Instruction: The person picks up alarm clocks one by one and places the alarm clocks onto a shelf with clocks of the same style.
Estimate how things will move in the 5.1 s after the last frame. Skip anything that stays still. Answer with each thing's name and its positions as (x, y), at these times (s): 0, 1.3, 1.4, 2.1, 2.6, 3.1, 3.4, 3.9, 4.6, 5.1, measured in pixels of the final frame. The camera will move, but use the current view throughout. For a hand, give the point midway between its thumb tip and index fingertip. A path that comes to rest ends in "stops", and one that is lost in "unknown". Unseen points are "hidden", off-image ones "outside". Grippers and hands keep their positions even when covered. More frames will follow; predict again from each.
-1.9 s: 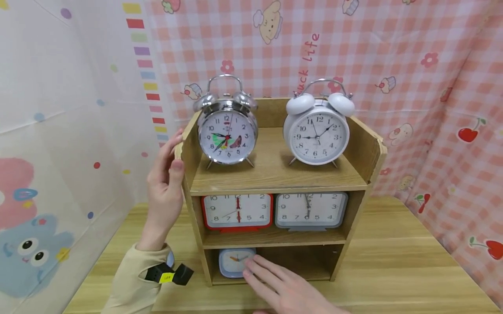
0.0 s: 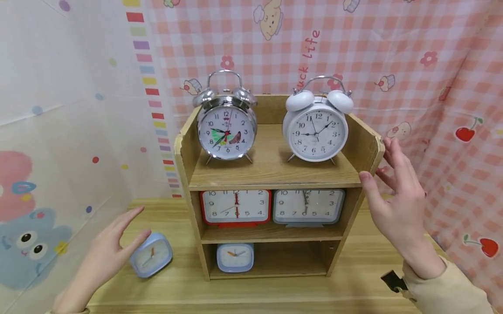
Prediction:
small light blue square alarm clock: (151, 255) (153, 253) (153, 253) (154, 255) (159, 260) (169, 270) (175, 275) (188, 282) (215, 283) (233, 281)
left hand: (152, 216) (154, 241) (154, 241) (153, 243) (157, 249) (168, 259) (174, 264) (187, 271) (213, 273) (231, 271)
right hand: (368, 154) (358, 157) stops

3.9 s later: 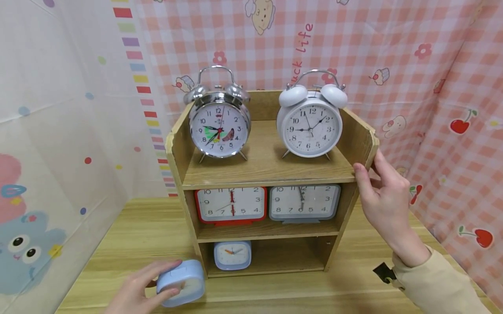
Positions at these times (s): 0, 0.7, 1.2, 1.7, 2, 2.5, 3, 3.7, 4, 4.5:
small light blue square alarm clock: (181, 283) (206, 284) (225, 282) (247, 283) (259, 284) (279, 282) (293, 273) (295, 258) stops
left hand: (184, 271) (210, 272) (228, 270) (248, 271) (260, 272) (279, 271) (293, 261) (296, 246) stops

